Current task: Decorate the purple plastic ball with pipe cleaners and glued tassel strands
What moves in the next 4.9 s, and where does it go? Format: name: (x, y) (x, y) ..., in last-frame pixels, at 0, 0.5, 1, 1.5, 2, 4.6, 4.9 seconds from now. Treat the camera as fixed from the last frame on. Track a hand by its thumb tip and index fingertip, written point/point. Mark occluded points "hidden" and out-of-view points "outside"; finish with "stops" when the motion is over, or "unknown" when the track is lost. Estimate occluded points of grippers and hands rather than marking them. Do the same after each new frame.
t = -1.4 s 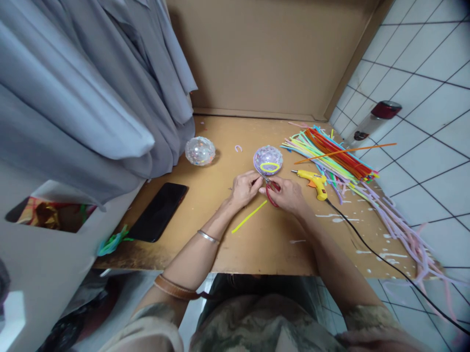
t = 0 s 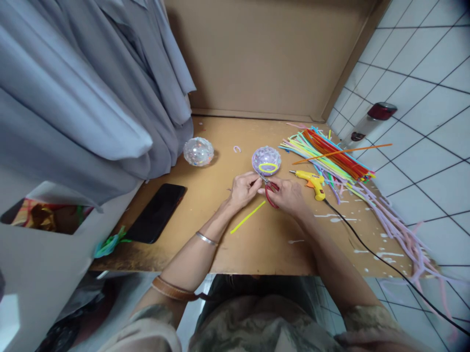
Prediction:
red-handled scissors: (269, 189) (268, 188) (269, 189) (269, 190) (283, 180) (272, 189) (272, 188)
left hand: (261, 179)/(255, 190) (259, 179)/(253, 189) (261, 181)/(255, 191) (261, 178)/(257, 189) (257, 172)/(256, 181) (258, 179)/(261, 184) (258, 180)/(259, 185)
right hand: (259, 188)/(267, 187) (257, 189)/(264, 187) (258, 190)/(263, 186) (255, 189)/(263, 190) (268, 178)/(271, 184) (258, 187)/(270, 195) (258, 186)/(269, 196)

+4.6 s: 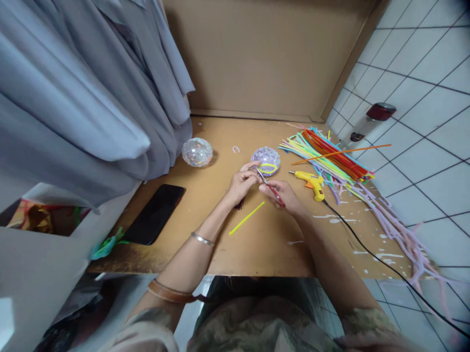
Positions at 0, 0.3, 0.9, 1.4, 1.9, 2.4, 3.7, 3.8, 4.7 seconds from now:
red-handled scissors: (271, 190) (272, 188) (271, 187) (270, 188) (271, 189) (270, 188) (284, 190) (279, 194) (290, 207)
left hand: (257, 179)/(260, 184) (257, 181)/(258, 186) (258, 178)/(259, 184) (258, 180)/(258, 188) (258, 181)/(259, 188) (257, 182)/(258, 189) (259, 175)/(259, 182) (259, 173)/(259, 181) (269, 187)/(270, 190)
right hand: (257, 188)/(269, 196) (256, 187)/(268, 197) (261, 183)/(264, 194) (263, 182)/(261, 193) (262, 181)/(265, 195) (260, 182)/(260, 194) (266, 187)/(275, 182) (269, 198)/(280, 189) (276, 176)/(269, 178)

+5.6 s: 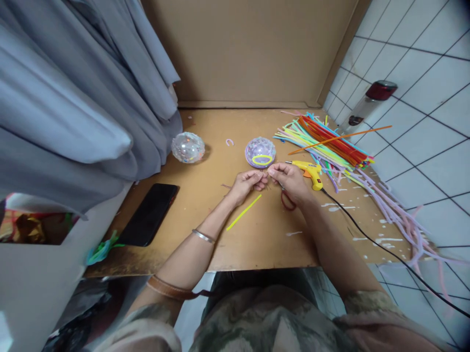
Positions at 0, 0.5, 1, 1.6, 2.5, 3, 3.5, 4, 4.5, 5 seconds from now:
right hand: (266, 171)/(268, 175) (265, 172)/(266, 176) (271, 167)/(271, 168) (274, 166)/(275, 173) (264, 172)/(264, 174) (264, 170)/(268, 174) (274, 158)/(271, 170) (285, 158)/(279, 168) (279, 183)/(280, 184) (271, 172)/(271, 176)

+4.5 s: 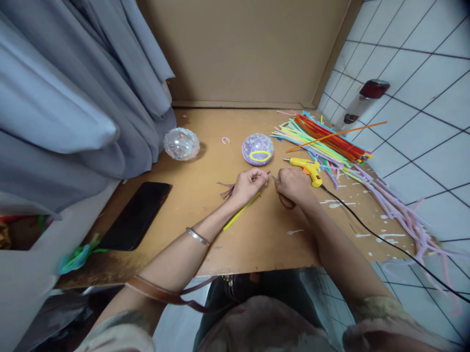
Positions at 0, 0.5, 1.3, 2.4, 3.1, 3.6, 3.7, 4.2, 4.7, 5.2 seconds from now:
right hand: (278, 180)/(279, 182) (270, 168)/(270, 173) (272, 171)/(272, 173) (270, 174)/(270, 178) (269, 170)/(273, 174) (268, 172)/(269, 175) (268, 172)/(269, 175) (271, 170)/(272, 173) (269, 173)/(269, 175) (265, 171)/(270, 174)

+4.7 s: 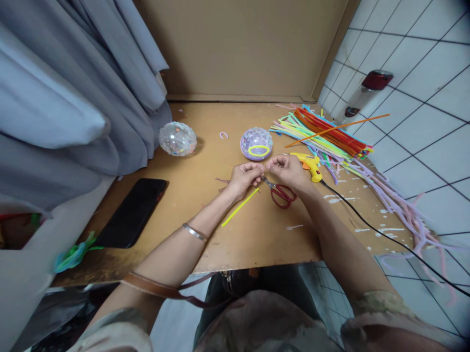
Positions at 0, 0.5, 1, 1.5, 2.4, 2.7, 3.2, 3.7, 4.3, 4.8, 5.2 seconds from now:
yellow hot glue gun: (311, 164) (311, 164) (303, 158) (309, 161) (293, 143) stops
thin dark tassel strands: (265, 168) (264, 167) (262, 167) (261, 163) (259, 160) stops
left hand: (268, 169)/(263, 172) (264, 171)/(262, 172) (265, 167)/(260, 170) (267, 161)/(260, 168) (259, 158)/(256, 162) stops
right hand: (268, 168)/(268, 170) (264, 166)/(269, 169) (304, 159)/(310, 159) (304, 167)/(314, 168) (287, 154)/(295, 150) (289, 155)/(294, 147) (289, 155)/(294, 149) stops

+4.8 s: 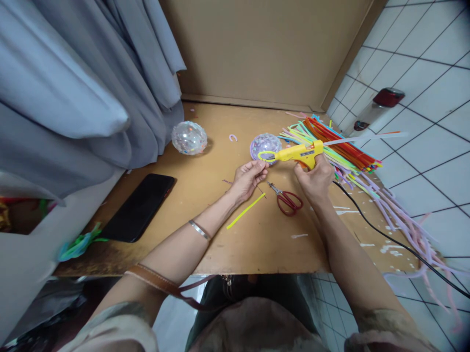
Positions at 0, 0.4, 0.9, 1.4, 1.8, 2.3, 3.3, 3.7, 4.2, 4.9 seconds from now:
yellow hot glue gun: (303, 154) (304, 153) (303, 154) (303, 154) (315, 153) (311, 164) (315, 172) stops
left hand: (269, 162)/(264, 166) (269, 162)/(264, 166) (269, 162)/(264, 165) (268, 163)/(264, 166) (269, 162)/(264, 165) (269, 162)/(263, 166) (270, 163)/(265, 168) (275, 167)/(269, 174) stops
right hand: (299, 164)/(302, 157) (298, 164)/(301, 159) (298, 165)/(301, 158) (298, 165)/(301, 158) (307, 163)/(314, 161) (304, 172)/(314, 171) (271, 174)/(262, 171) (273, 171)/(270, 169) (271, 171)/(273, 170) (277, 167)/(278, 170)

